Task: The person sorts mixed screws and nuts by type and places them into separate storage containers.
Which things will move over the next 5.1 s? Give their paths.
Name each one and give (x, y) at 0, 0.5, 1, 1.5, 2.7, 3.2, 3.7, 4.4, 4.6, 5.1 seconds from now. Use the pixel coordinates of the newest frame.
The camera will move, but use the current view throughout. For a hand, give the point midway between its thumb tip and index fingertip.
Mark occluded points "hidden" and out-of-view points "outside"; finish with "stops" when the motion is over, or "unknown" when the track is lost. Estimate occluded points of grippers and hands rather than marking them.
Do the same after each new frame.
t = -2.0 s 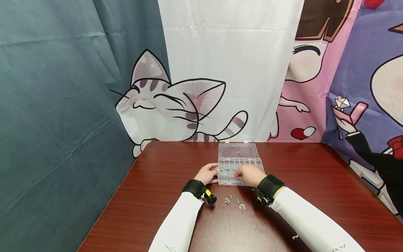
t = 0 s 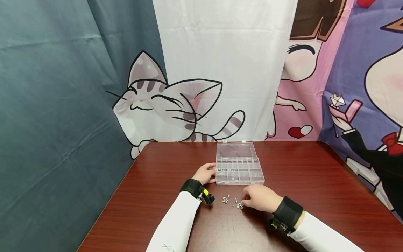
small silver nut: (241, 204) (240, 204) (240, 202) (234, 174) hidden hidden hidden hidden hidden hidden
silver screw: (239, 204) (239, 204) (239, 204) (239, 204) (239, 204) (239, 204) (239, 204) (238, 203) (239, 203) (241, 180)
right hand: (238, 204) (237, 205) (236, 201) (229, 177) (228, 173) (233, 178) (235, 196) (237, 202) (237, 202) (239, 181)

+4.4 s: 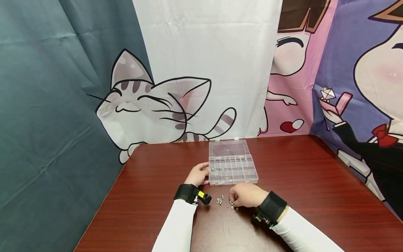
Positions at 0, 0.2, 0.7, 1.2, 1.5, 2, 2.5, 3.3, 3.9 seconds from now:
silver screw: (232, 204) (233, 204) (234, 180) (239, 165) (239, 166) hidden hidden hidden hidden
right hand: (230, 204) (230, 203) (231, 181) (237, 166) (236, 167) (235, 167) (231, 171) (225, 201) (227, 202)

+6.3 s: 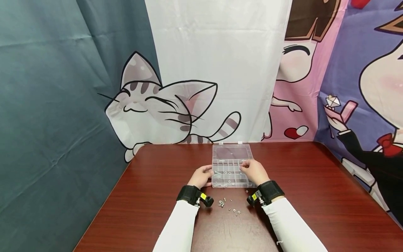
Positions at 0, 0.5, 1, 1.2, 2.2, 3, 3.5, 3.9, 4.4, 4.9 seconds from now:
silver screw: (225, 200) (225, 200) (225, 200) (225, 200) (225, 193) (243, 163) (243, 167) hidden hidden hidden
right hand: (236, 168) (230, 172) (218, 191) (218, 195) (222, 192) (238, 165) (237, 168) (237, 168) (228, 173) (219, 200)

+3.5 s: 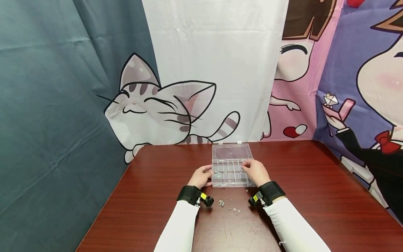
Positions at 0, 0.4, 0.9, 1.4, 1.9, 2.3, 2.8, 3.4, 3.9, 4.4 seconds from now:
silver screw: (222, 205) (222, 205) (222, 205) (222, 205) (222, 205) (222, 205) (222, 197) (238, 166) (241, 169) hidden
right hand: (237, 168) (237, 167) (228, 173) (219, 199) (219, 207) (219, 207) (219, 197) (232, 167) (237, 171) (236, 170)

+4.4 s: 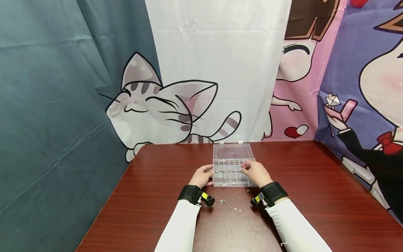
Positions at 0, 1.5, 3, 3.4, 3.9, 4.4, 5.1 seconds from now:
silver screw: (224, 201) (222, 201) (229, 171) (243, 165) (242, 169) hidden hidden
right hand: (237, 169) (218, 201) (224, 173) (238, 167) (238, 171) stops

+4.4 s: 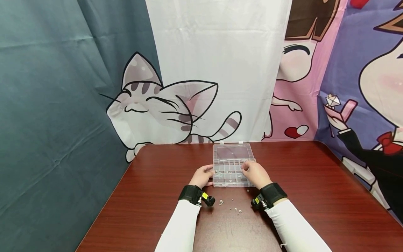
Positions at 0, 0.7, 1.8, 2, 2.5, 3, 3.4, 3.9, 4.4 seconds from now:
small silver nut: (248, 190) (248, 190) (248, 190) (247, 190) (247, 190) (245, 191) (242, 174) stops
right hand: (237, 170) (236, 173) (243, 191) (244, 191) (247, 192) (243, 191) (238, 177) stops

